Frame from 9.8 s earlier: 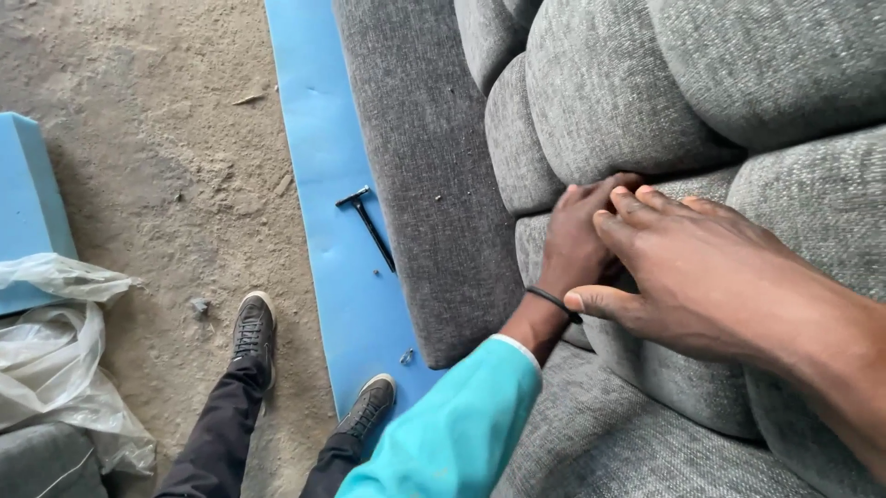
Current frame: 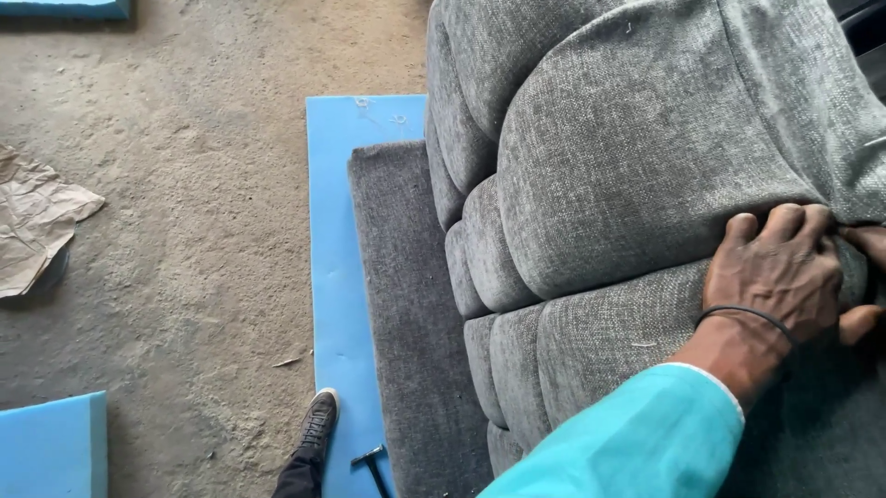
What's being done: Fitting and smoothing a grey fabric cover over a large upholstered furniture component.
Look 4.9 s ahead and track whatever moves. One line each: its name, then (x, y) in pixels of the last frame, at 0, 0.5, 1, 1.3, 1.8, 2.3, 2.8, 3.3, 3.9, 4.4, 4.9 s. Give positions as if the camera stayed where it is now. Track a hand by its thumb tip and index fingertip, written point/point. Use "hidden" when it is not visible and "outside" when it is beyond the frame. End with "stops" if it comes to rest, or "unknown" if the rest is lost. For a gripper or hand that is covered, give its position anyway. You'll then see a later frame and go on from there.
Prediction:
grey fabric cover: (637, 235) (638, 224) (639, 216) (624, 173) (658, 142) (656, 121) (651, 103) (622, 79) (636, 73) (632, 135) (613, 133)
left hand: (881, 325)/(823, 258) (877, 322)/(820, 245) (860, 300)/(825, 250) (803, 321)/(806, 266) (682, 111)/(622, 15) (627, 36)/(637, 21) outside/(635, 16) (668, 33)/(645, 51) (669, 38)/(650, 57) outside (626, 44)/outside

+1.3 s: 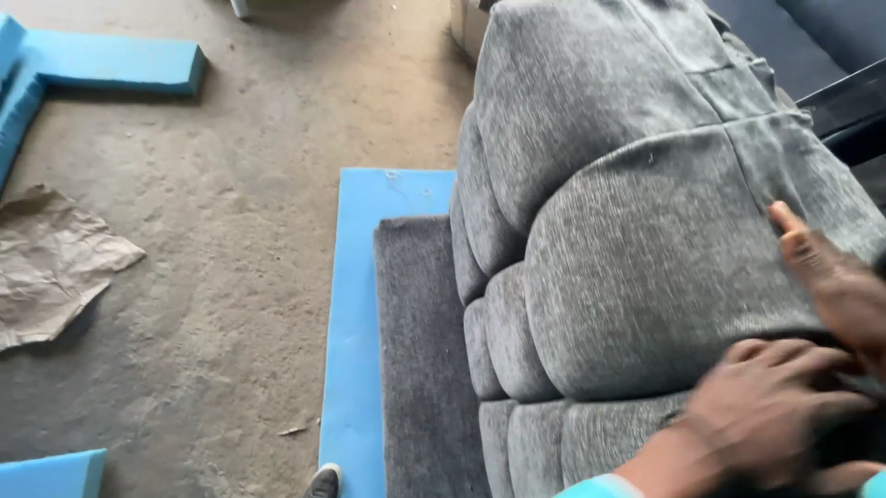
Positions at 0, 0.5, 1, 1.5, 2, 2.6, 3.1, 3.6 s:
grey fabric cover: (651, 277) (684, 255) (681, 234) (675, 218) (648, 193) (660, 189) (657, 241) (640, 238)
left hand: (839, 449)/(837, 389) (706, 233)/(650, 147) (652, 161)/(662, 150) (678, 133)/(659, 146) (690, 163)/(670, 174) (692, 169)/(674, 179) (609, 77)/(606, 40) (651, 165)/(663, 120)
right hand: (784, 235)/(768, 212) (757, 254)/(777, 212) (710, 180)/(727, 129) (697, 143)/(689, 151) (711, 149)/(709, 160) (705, 160)/(707, 187) (711, 157)/(720, 186) (699, 161)/(711, 181)

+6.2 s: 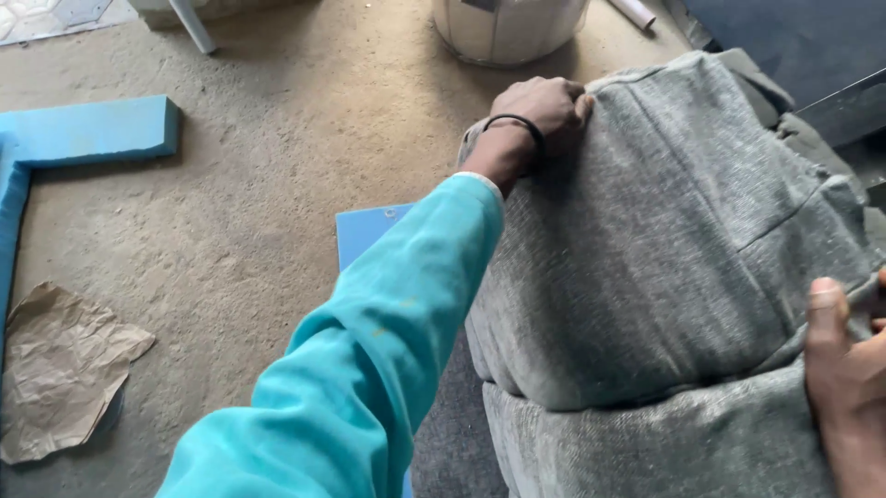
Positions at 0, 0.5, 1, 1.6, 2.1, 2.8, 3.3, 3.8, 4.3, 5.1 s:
grey fabric cover: (678, 318) (680, 290) (674, 289) (677, 288) (679, 309) (699, 325) (705, 315) (702, 316) (720, 354) (661, 387)
left hand: (600, 95)/(585, 112) (682, 98)/(649, 85) (686, 96)/(645, 88) (687, 101)/(646, 81) (690, 104)/(646, 90) (685, 100)/(639, 94) (684, 103)/(636, 93) (691, 111)/(644, 75) (735, 376)/(716, 258) (723, 349)/(718, 251)

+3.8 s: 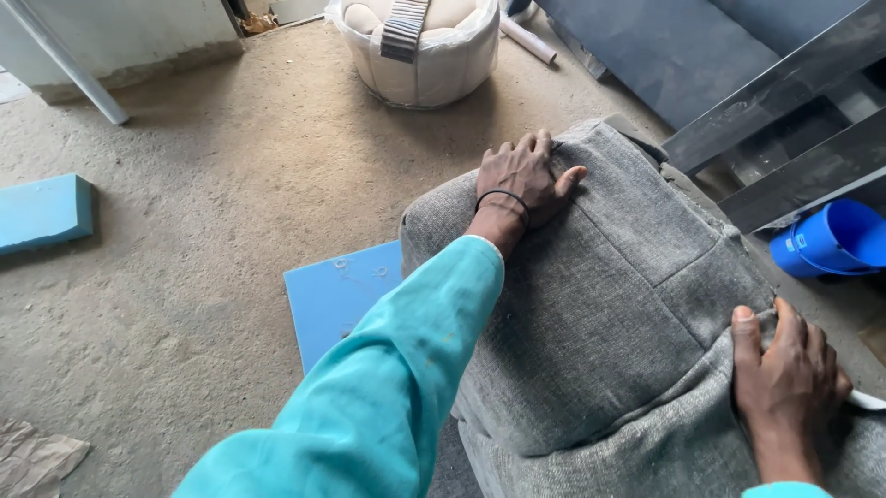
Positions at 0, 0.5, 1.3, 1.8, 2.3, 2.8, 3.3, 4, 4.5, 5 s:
grey fabric cover: (630, 339) (648, 374) (604, 419) (639, 370) (642, 369) (644, 381) (636, 390) (648, 401) (667, 392) (650, 382)
left hand: (587, 169)/(545, 137) (658, 402)/(626, 301) (646, 378)/(626, 294) (666, 408)/(626, 302) (665, 401)/(624, 301) outside/(642, 453) (657, 450)/(647, 444) (690, 480)/(657, 418) (686, 435)/(669, 430) (715, 466)/(674, 450)
right hand: (744, 312)/(780, 300) (735, 315)/(774, 299) (655, 391)/(666, 363) (797, 312)/(809, 315) (780, 313)/(809, 318) (790, 315)/(818, 322) (779, 344)/(826, 328) (704, 406)/(684, 403) (698, 402)/(676, 395) (694, 424)/(696, 419)

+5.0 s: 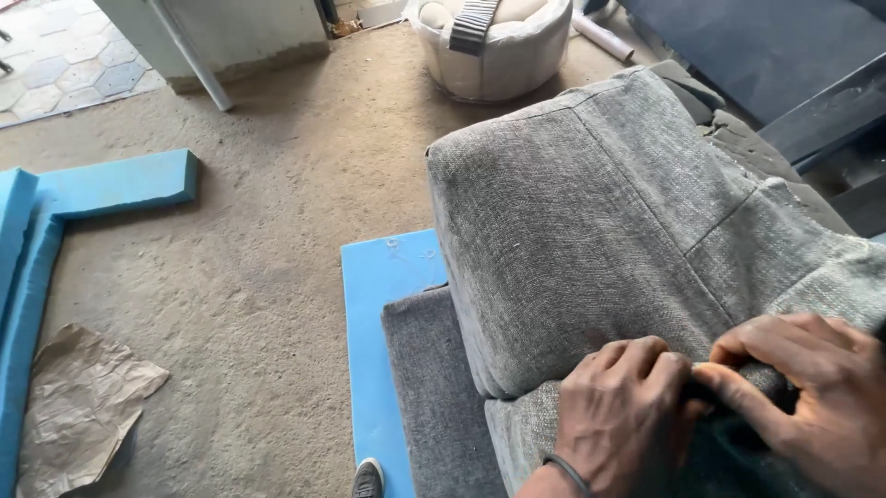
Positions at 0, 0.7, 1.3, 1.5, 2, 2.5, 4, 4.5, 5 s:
grey fabric cover: (658, 311) (661, 335) (679, 348) (677, 344) (657, 369) (655, 372) (643, 355) (627, 350) (592, 334)
left hand: (716, 390)/(674, 379) (684, 406)/(657, 373) (692, 405)/(663, 371) (690, 399)/(668, 372) (679, 484)/(651, 381) outside/(595, 363) (609, 330)/(600, 249) (603, 327)/(591, 246) (596, 320)/(586, 246)
right hand: (707, 365)/(713, 363) (684, 370)/(670, 326) (716, 374)/(700, 328) (711, 343)/(699, 316) (665, 355)/(682, 375) (642, 369)/(680, 343) (611, 361)/(648, 380) (604, 348)/(614, 359) (595, 359)/(614, 340)

